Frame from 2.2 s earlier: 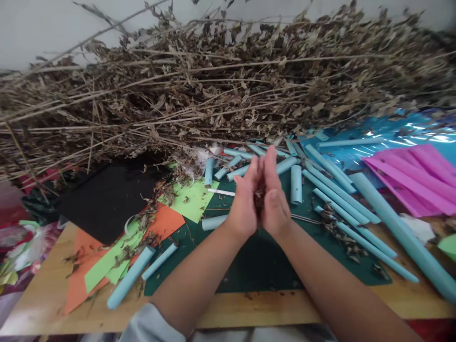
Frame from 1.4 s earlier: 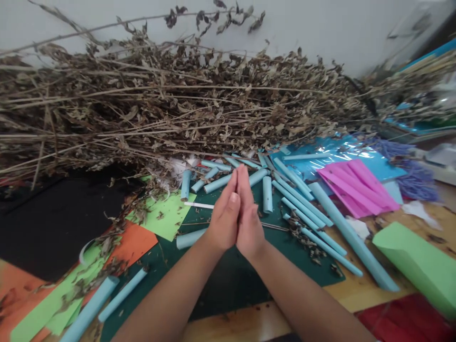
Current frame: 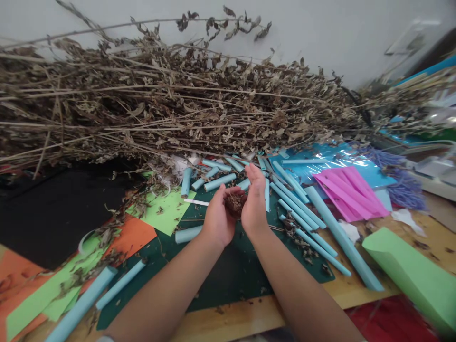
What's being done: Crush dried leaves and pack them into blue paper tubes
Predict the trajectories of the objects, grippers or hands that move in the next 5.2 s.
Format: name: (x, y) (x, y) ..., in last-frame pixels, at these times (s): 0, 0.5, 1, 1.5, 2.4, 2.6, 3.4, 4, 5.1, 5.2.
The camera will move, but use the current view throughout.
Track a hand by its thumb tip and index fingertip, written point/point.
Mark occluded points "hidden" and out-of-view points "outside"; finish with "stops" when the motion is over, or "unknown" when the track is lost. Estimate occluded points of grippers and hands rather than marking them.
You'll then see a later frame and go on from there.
clump of crushed dried leaves: (234, 202) (219, 197) (229, 196) (224, 199) (219, 196) hidden hidden (255, 204) stops
small bunch of dried leaf bits: (299, 240) (299, 240) (299, 240) (299, 240) (299, 240) (299, 240) (299, 240) (297, 238) (299, 228) (300, 230)
left hand: (225, 185)/(238, 189) (222, 182)/(219, 186) (231, 182)/(231, 192) (227, 179)/(227, 191) (224, 179)/(220, 189) (209, 170)/(211, 190) (255, 198)/(246, 187) (226, 197)/(231, 195) (229, 198)/(231, 200) (229, 197)/(230, 199)
right hand: (256, 184)/(251, 165) (219, 201)/(213, 183) (222, 198)/(219, 181) (223, 203)/(219, 173) (220, 204)/(219, 175) (220, 204)/(219, 174) (368, 221)/(353, 198) (305, 244)/(288, 224) (306, 239)/(300, 240) (307, 239)/(302, 239)

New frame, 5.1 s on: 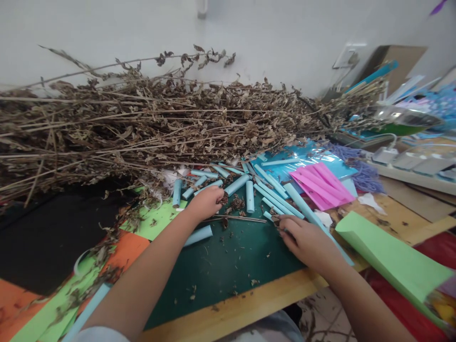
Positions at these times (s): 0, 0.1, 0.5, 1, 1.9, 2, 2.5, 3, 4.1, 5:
small bunch of dried leaf bits: (278, 222) (279, 224) (279, 225) (282, 226) (286, 241) (283, 242) (264, 248) (237, 257) (232, 252) hidden
left hand: (217, 203)/(219, 205) (217, 202)/(218, 204) (214, 202)/(224, 206) (239, 218)/(241, 198) (236, 222)/(231, 224) (232, 218)/(224, 228) (235, 220)/(237, 236) (244, 237)/(239, 251) (239, 227)/(240, 244) (257, 273)/(258, 260)
right hand: (285, 231)/(281, 233) (286, 231)/(282, 232) (286, 225)/(272, 215) (286, 225)/(276, 214) (298, 251)/(282, 233) (297, 248)/(282, 235) (281, 242)/(279, 242) (251, 258)/(248, 233) (262, 249)/(260, 253) (277, 217)/(271, 214)

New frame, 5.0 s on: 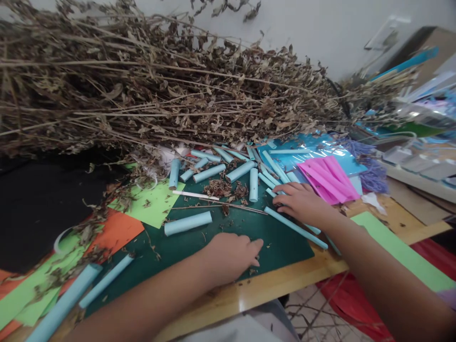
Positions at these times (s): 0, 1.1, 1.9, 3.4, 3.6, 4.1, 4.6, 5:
small bunch of dried leaf bits: hidden (238, 239) hidden hidden hidden hidden hidden (242, 196)
left hand: (257, 263)/(258, 249) (249, 242)/(245, 245) (223, 193)/(221, 200) (267, 190)/(282, 172) (264, 182)/(269, 149) unknown
right hand: (280, 207)/(274, 204) (247, 189)/(243, 188) (213, 212)/(208, 205) (283, 173)/(264, 151) (282, 187)/(256, 151) (326, 250)/(303, 151) (271, 207)/(267, 139) (283, 154)/(278, 136)

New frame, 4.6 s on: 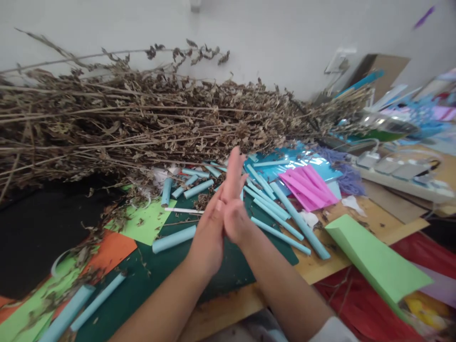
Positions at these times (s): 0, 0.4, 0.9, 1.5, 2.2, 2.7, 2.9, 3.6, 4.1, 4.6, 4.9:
wide light blue paper tube: (175, 239) (175, 239) (175, 239) (175, 238) (172, 241) (172, 257) (176, 257) (171, 279) (159, 243) (147, 237) (185, 262)
small bunch of dried leaf bits: hidden (226, 210) (215, 225) (221, 210) (224, 207) (224, 208) (224, 207) (226, 208) (227, 209) (224, 210) (225, 206)
left hand: (219, 197)/(226, 189) (202, 182)/(203, 182) (178, 180)/(180, 181) (180, 237)/(185, 228) (181, 246)/(180, 235) (194, 261)/(185, 255) (201, 271)/(189, 263) (197, 303)/(182, 275) (145, 219)/(162, 224) (142, 226)/(154, 226) (202, 269)/(194, 261)
right hand: (224, 218)/(224, 165) (251, 172)/(247, 157) (214, 234)/(211, 220) (226, 205)/(221, 206) (220, 199)/(223, 199) (222, 204)/(218, 198) (224, 213)/(220, 201) (230, 211)/(222, 199) (228, 208)/(225, 204) (224, 205)/(221, 200) (224, 206)/(222, 194)

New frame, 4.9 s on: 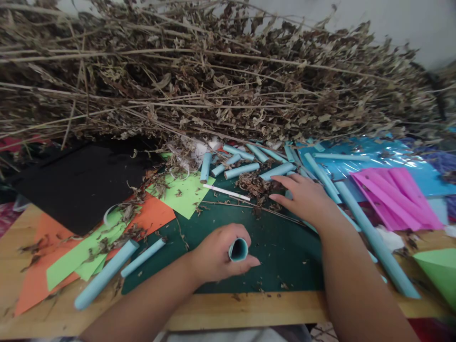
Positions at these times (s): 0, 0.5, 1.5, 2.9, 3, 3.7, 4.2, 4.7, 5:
small bunch of dried leaf bits: (274, 194) (275, 198) (278, 197) (235, 250) (240, 247) (226, 245) (246, 244) (239, 248) (241, 247)
left hand: (257, 264)/(246, 251) (252, 254)/(243, 247) (253, 258)/(245, 246) (261, 278)/(255, 240) (261, 281)/(258, 240) (259, 273)/(244, 244) (261, 278)/(246, 246) (260, 275)/(251, 246) (260, 270)/(252, 242)
right hand: (274, 193)/(271, 179) (276, 192)/(273, 191) (275, 193)/(275, 191) (248, 260)/(229, 249) (254, 254)/(229, 239) (240, 262)/(233, 257) (261, 256)/(240, 250) (251, 263)/(237, 258) (241, 263)/(240, 260)

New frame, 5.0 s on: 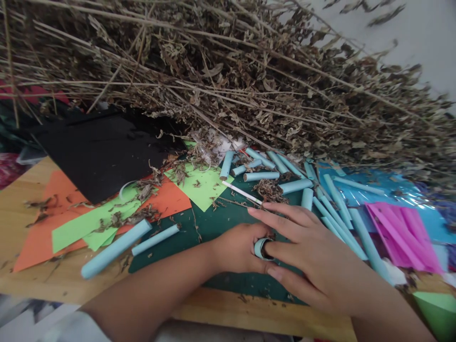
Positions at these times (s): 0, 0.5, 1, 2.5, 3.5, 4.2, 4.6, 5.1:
clump of crushed dried leaves: (270, 191) (270, 191) (270, 191) (270, 191) (277, 204) (280, 195) (286, 206) (269, 242)
left hand: (283, 276)/(273, 247) (284, 280)/(278, 245) (285, 278)/(265, 249) (285, 276)/(293, 237) (281, 266)/(269, 251) (282, 266)/(269, 252) (280, 264)/(270, 250) (275, 268)/(275, 256)
right hand: (275, 265)/(270, 262) (277, 252)/(263, 235) (281, 251)/(272, 241) (260, 296)/(269, 273) (267, 190)/(266, 187) (288, 185)/(292, 174) (295, 202)/(299, 193) (288, 243)/(273, 247)

